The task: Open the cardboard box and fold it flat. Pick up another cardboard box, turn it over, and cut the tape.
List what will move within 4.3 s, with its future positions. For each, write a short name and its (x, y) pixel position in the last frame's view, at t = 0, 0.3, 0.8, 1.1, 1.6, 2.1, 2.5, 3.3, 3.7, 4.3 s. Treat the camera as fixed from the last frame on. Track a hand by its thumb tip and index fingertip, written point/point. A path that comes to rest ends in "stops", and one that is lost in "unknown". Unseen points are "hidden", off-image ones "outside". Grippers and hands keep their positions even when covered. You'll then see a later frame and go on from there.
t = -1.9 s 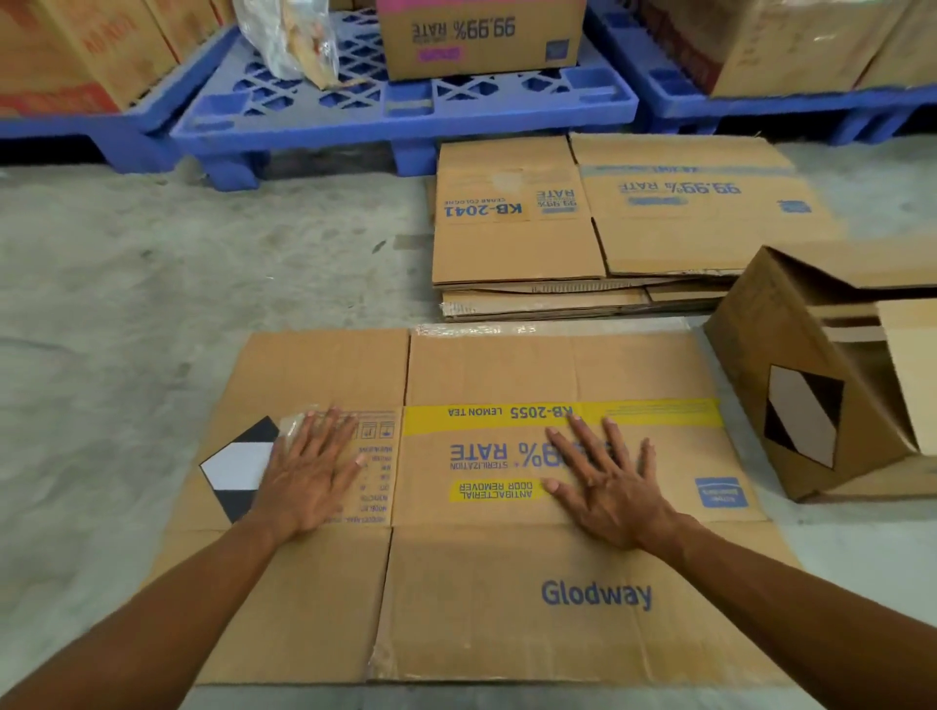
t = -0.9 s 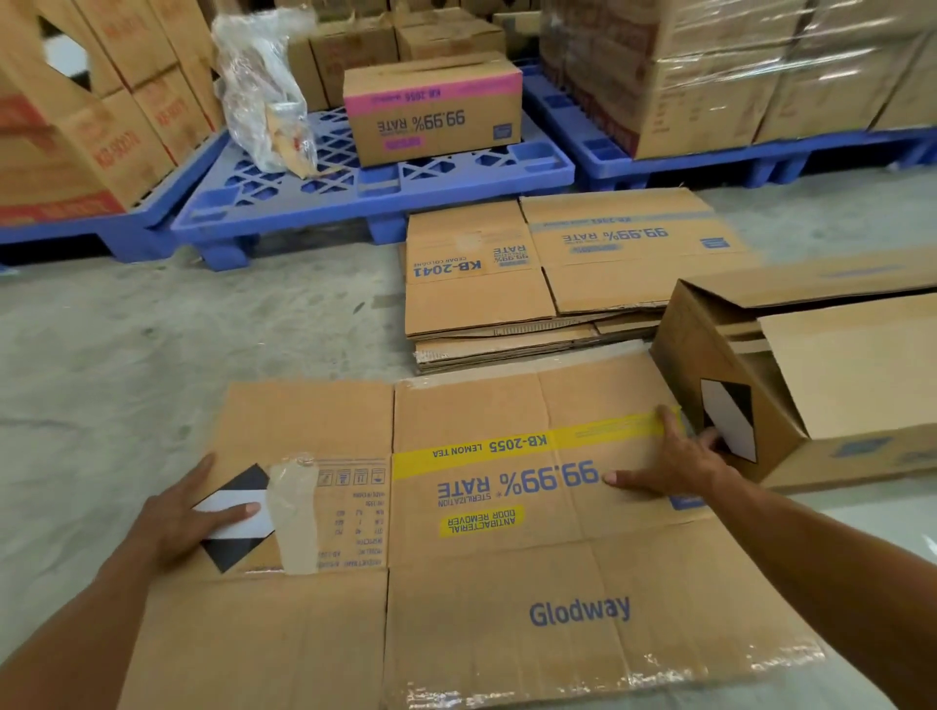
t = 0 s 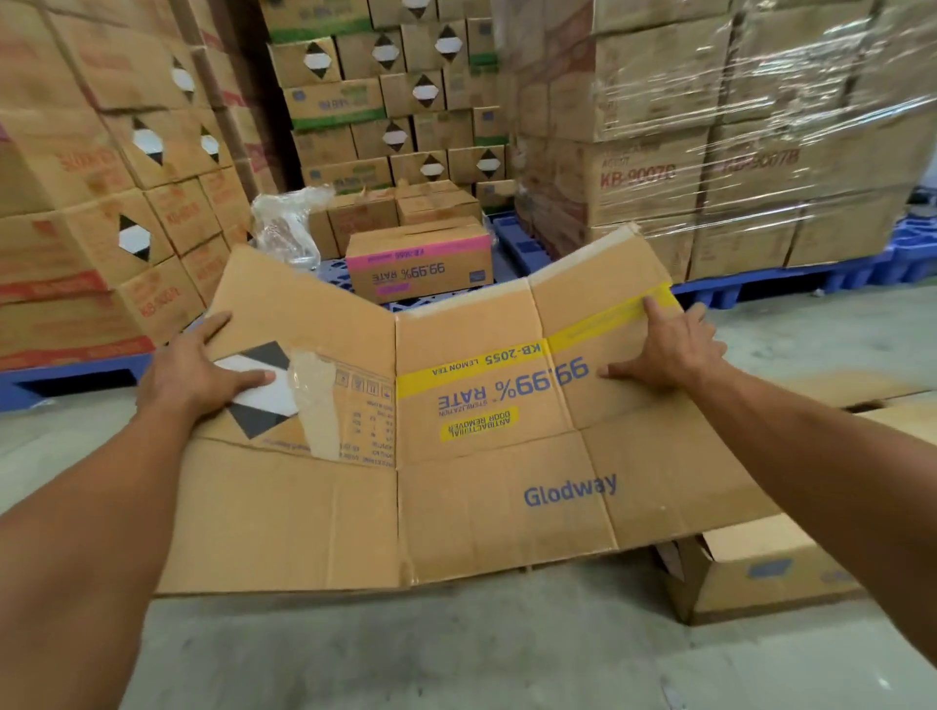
flattened cardboard box with yellow stripe: (454, 425) (502, 314) (530, 297) (527, 337) (526, 372) (527, 377) stops
taped cardboard box with brown stripe: (783, 556) (783, 556) (783, 556) (783, 556) (783, 556) (783, 556) (783, 556) (783, 556) (783, 556) (731, 513)
left hand: (279, 368)/(231, 310) (338, 271)/(282, 217) (394, 277)/(351, 240) (409, 324)/(376, 297) (419, 371)/(390, 358) (434, 384)/(406, 367) (468, 336)/(451, 324) (554, 427)/(539, 421) (644, 428)/(616, 411) (671, 436)/(616, 432)
right hand: (592, 370)/(649, 302) (626, 280)/(675, 214) (635, 265)/(671, 209) (618, 304)/(646, 263) (600, 336)/(634, 314) (598, 354)/(624, 331) (570, 322)/(590, 294) (691, 385)/(700, 357) (848, 430)/(857, 395) (889, 413)/(936, 427)

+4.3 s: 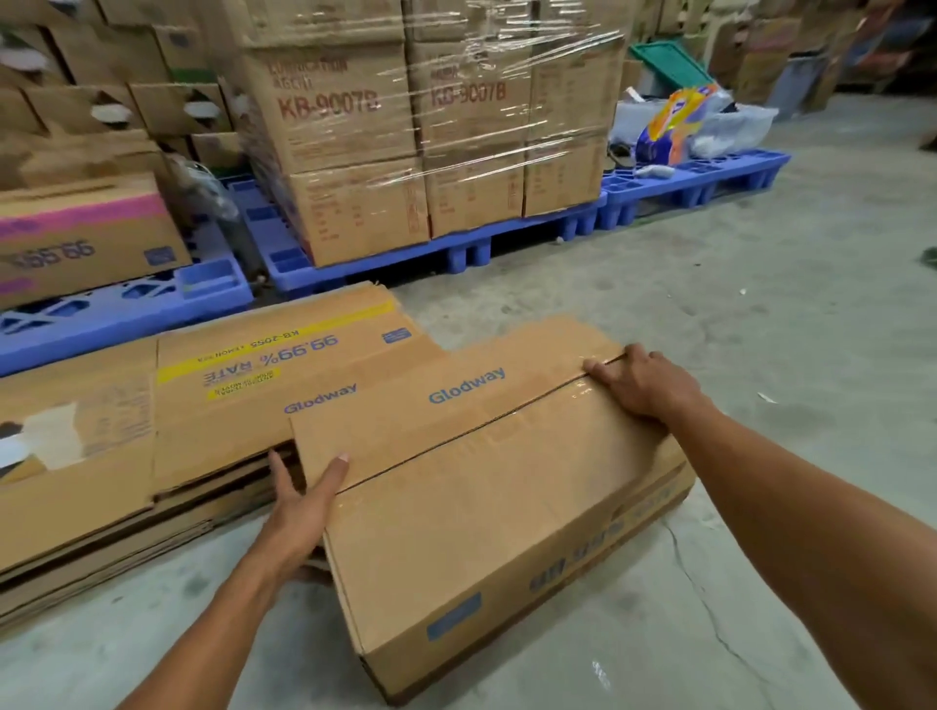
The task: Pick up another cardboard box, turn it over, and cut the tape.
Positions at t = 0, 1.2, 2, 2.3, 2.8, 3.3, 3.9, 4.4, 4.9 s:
taped cardboard box with brown stripe: (490, 490) (24, 467) outside outside outside outside outside outside outside
small silver cutter blade: outside outside outside outside outside outside outside (333, 709) outside
left hand: (347, 450)/(301, 453) outside outside outside unknown
right hand: (585, 358)/(629, 362) (200, 577)/(177, 537) outside (130, 669)/(203, 659) (31, 672)/(75, 615) outside outside outside/(332, 707) outside

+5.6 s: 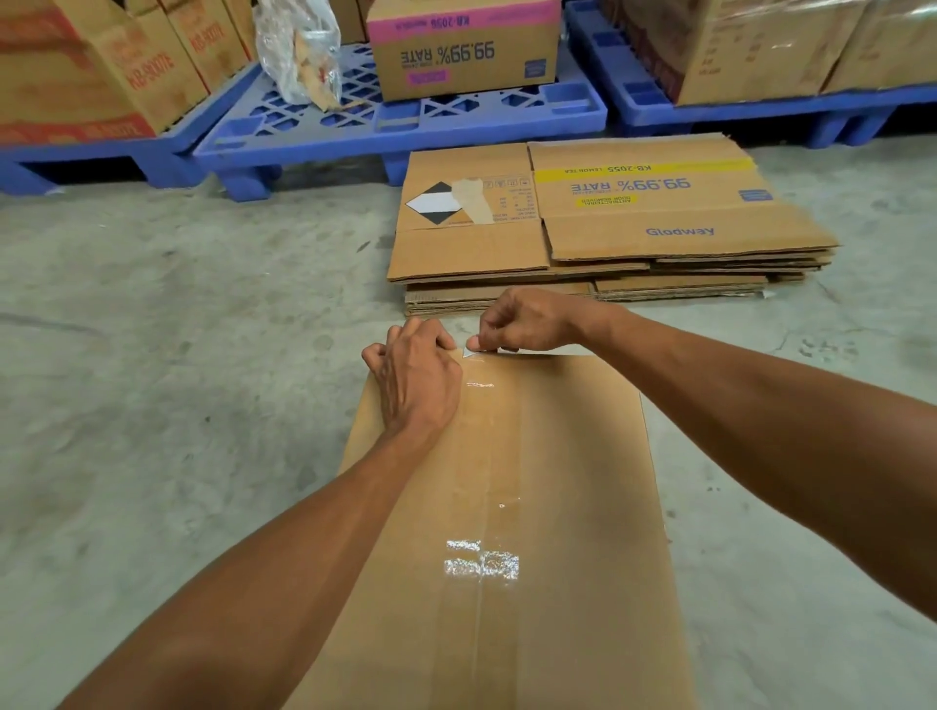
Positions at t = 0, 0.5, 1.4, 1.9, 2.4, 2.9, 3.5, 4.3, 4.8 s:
taped cardboard box with brown stripe: (495, 527) (496, 529) (500, 534) (498, 535) (493, 531) (478, 500) (494, 456) (495, 462) (503, 460)
small silver cutter blade: (471, 351) (478, 347) hidden hidden (545, 308) (491, 296) (416, 294) (409, 296) (413, 301)
left hand: (431, 359)/(453, 348) (433, 359)/(454, 348) (435, 347)/(454, 350) (473, 353)/(491, 349) (468, 349)/(476, 349) (437, 324)/(435, 333) (386, 293)/(397, 305) stops
right hand: (468, 343)/(494, 357) (473, 336)/(500, 353) (509, 345)/(542, 357) (537, 346)/(565, 360) (545, 305)/(560, 317) (492, 293)/(496, 289) (420, 286)/(428, 289) stops

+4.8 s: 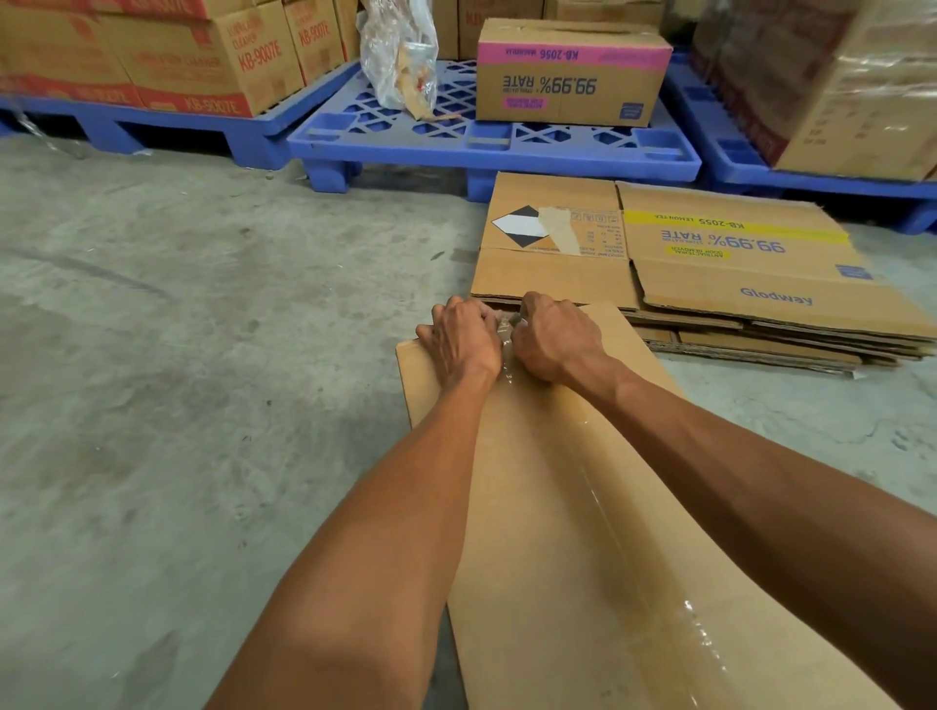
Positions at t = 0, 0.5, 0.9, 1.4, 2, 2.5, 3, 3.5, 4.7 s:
taped cardboard box with brown stripe: (586, 505) (584, 505) (583, 506) (591, 504) (593, 514) (596, 522) (601, 530) (598, 535) (564, 551)
small silver cutter blade: (514, 324) (514, 323) (510, 328) (516, 322) (529, 350) (540, 360) (550, 392) (550, 419) (570, 504)
left hand: (492, 308)/(496, 322) (493, 313)/(496, 316) (492, 314)/(499, 318) (493, 313)/(498, 318) (508, 314)/(504, 319) (514, 324)/(506, 323) (511, 320)/(498, 321) (520, 337)/(488, 329) (505, 419)/(516, 387)
right hand: (520, 315)/(528, 311) (520, 314)/(532, 313) (523, 314)/(532, 313) (518, 321)/(525, 312) (531, 349)/(539, 345) (536, 358)/(540, 351) (552, 387)/(554, 388) (551, 409)/(553, 412) (559, 489)/(578, 509)

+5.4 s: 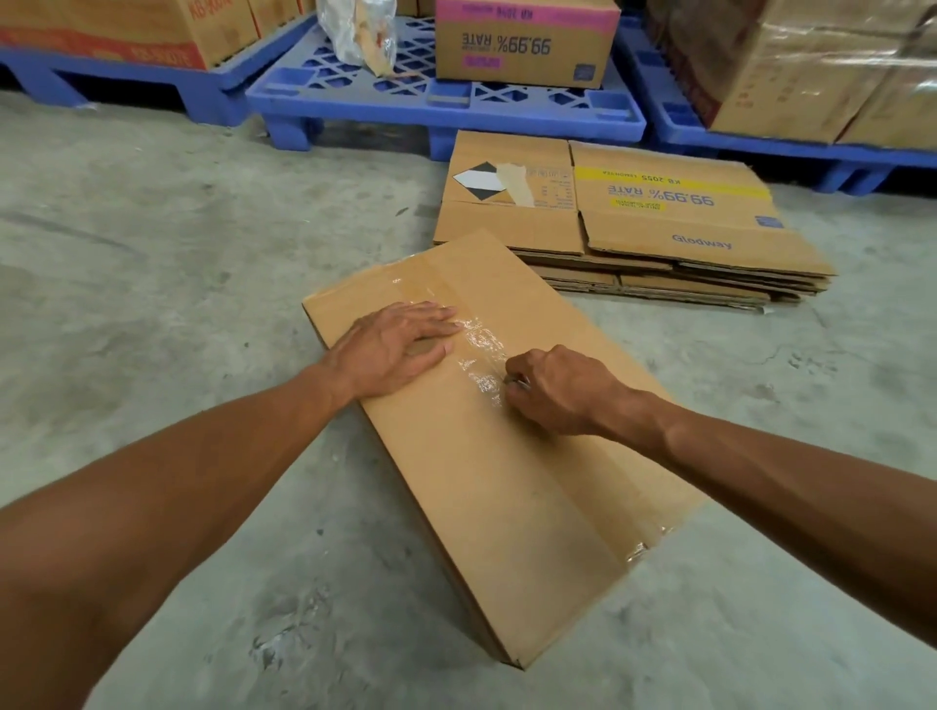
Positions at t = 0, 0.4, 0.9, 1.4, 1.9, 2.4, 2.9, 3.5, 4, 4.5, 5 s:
taped cardboard box with brown stripe: (490, 410) (493, 413) (495, 413) (502, 415) (503, 412) (496, 370) (496, 373) (429, 396) (420, 423) (420, 412) (419, 414)
small silver cutter blade: (514, 381) (530, 399) (553, 425) (591, 459) (620, 504) (611, 428) (647, 462) (634, 441) (654, 427) (642, 407) (637, 409)
left hand: (449, 344)/(460, 324) (469, 386)/(495, 376) (495, 414)/(525, 412) (514, 400)/(529, 407) (541, 430)/(551, 436) (547, 398)/(564, 396) (572, 396)/(554, 394) (547, 392)/(523, 404) (563, 388)/(568, 389) (593, 369)/(607, 381) (605, 365)/(611, 379)
right hand: (507, 372)/(515, 386) (523, 391)/(533, 402) (542, 414)/(545, 419) (576, 447)/(576, 458) (612, 494)/(619, 509) (608, 423)/(610, 437) (643, 456)/(646, 467) (635, 439)/(624, 438) (658, 426)/(662, 457) (638, 402)/(638, 420) (636, 403)/(638, 420)

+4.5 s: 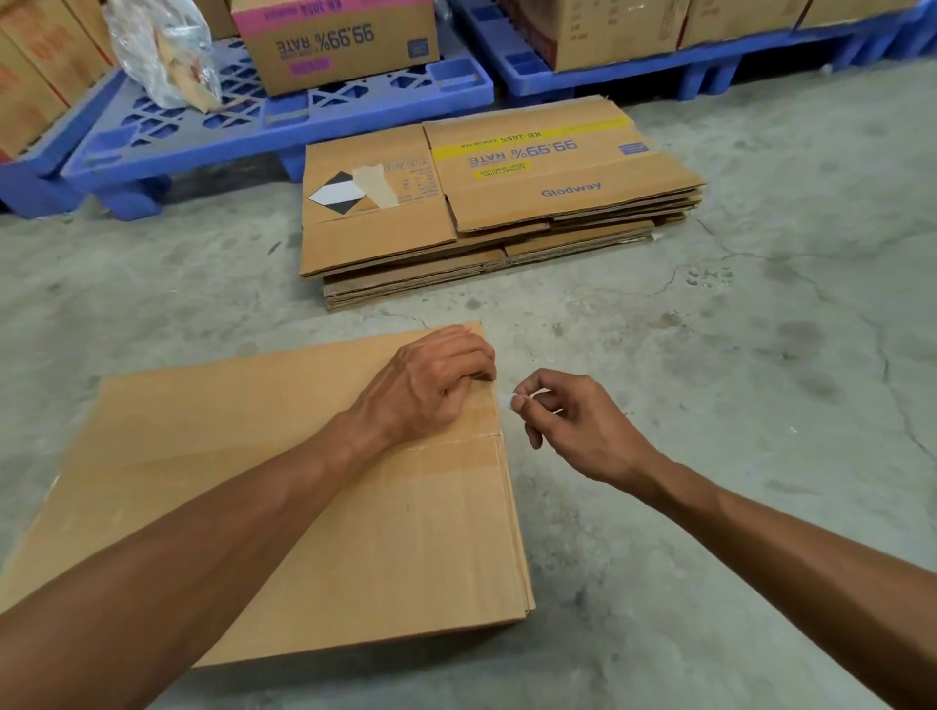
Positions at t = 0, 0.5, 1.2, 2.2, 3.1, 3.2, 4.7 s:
taped cardboard box with brown stripe: (286, 483) (284, 487) (285, 483) (280, 485) (280, 491) (279, 494) (277, 501)
small silver cutter blade: (517, 397) (512, 401) (508, 401) (510, 415) (517, 442) (519, 439) (510, 467)
left hand: (462, 371)/(484, 377) (476, 362)/(484, 375) (474, 359)/(483, 374) (475, 362)/(484, 375) (473, 393)/(474, 389) (459, 414)/(456, 416) (481, 473)/(461, 434)
right hand: (511, 393)/(519, 411) (509, 395)/(517, 411) (508, 392)/(513, 408) (510, 411)/(521, 428) (519, 433)/(523, 450) (518, 433)/(524, 450) (514, 461)/(521, 478)

